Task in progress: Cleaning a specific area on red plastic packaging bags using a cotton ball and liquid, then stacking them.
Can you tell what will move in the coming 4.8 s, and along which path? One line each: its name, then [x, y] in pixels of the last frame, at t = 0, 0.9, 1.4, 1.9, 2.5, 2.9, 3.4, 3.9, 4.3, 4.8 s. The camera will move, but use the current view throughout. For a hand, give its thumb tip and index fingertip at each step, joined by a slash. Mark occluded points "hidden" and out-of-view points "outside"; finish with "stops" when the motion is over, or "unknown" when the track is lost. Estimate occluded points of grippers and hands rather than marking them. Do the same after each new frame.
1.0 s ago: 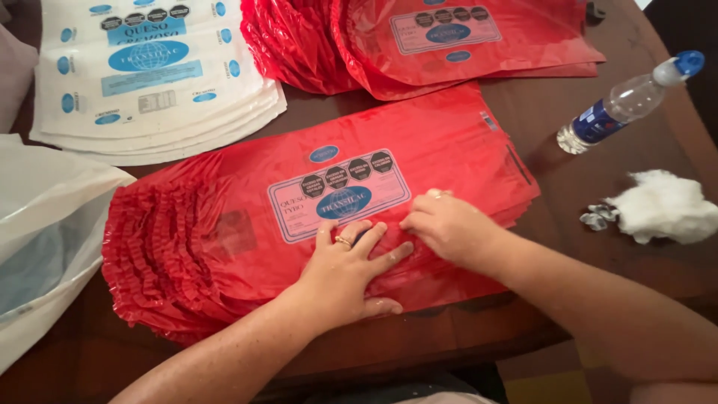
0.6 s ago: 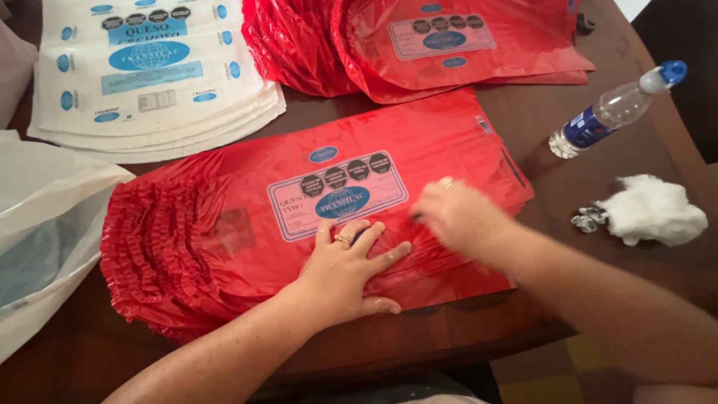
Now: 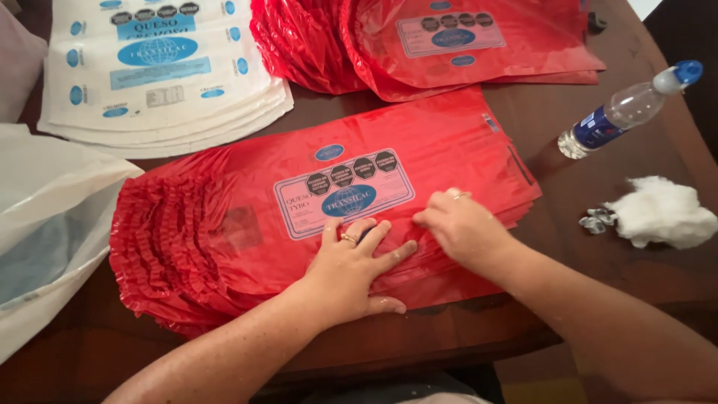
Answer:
small ink-stained cotton ball: [436, 190] [465, 140] [452, 168] [431, 196] [485, 150] [467, 166] [462, 168] [450, 184] [438, 194] [436, 201]
left hand: [403, 314]/[412, 248] [407, 302]/[410, 239] [394, 256]/[396, 231] [392, 251]/[396, 219] [391, 251]/[391, 220] [388, 247]/[385, 231] [411, 231]/[409, 198] [450, 223]/[460, 162] stops
right hand: [427, 222]/[425, 225] [467, 148]/[465, 140] [453, 170]/[448, 161] [436, 190]/[432, 185] [487, 159]/[485, 149] [473, 166]/[470, 157] [467, 175]/[465, 160] [452, 187]/[449, 179] [446, 195]/[442, 190] [447, 196]/[443, 193]

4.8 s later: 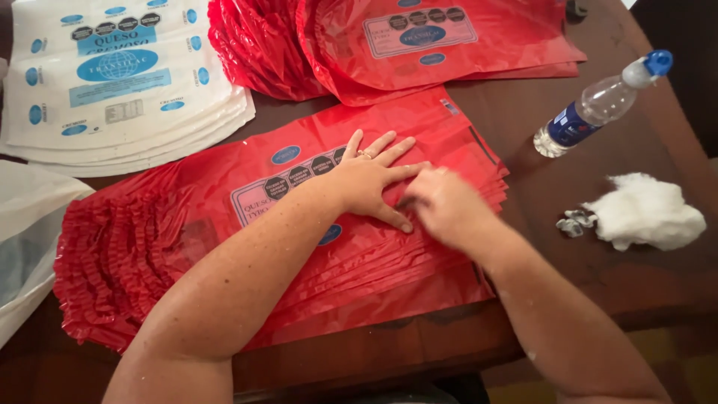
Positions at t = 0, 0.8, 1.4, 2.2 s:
small ink-stained cotton ball: [404, 205] [435, 156] [392, 191] [443, 145]
left hand: [412, 234]/[425, 165] [412, 261]/[430, 200] [369, 294]/[367, 232] [362, 290]/[362, 224]
right hand: [415, 200]/[411, 197] [437, 158]/[436, 150] [391, 194]/[386, 189] [449, 148]/[446, 136]

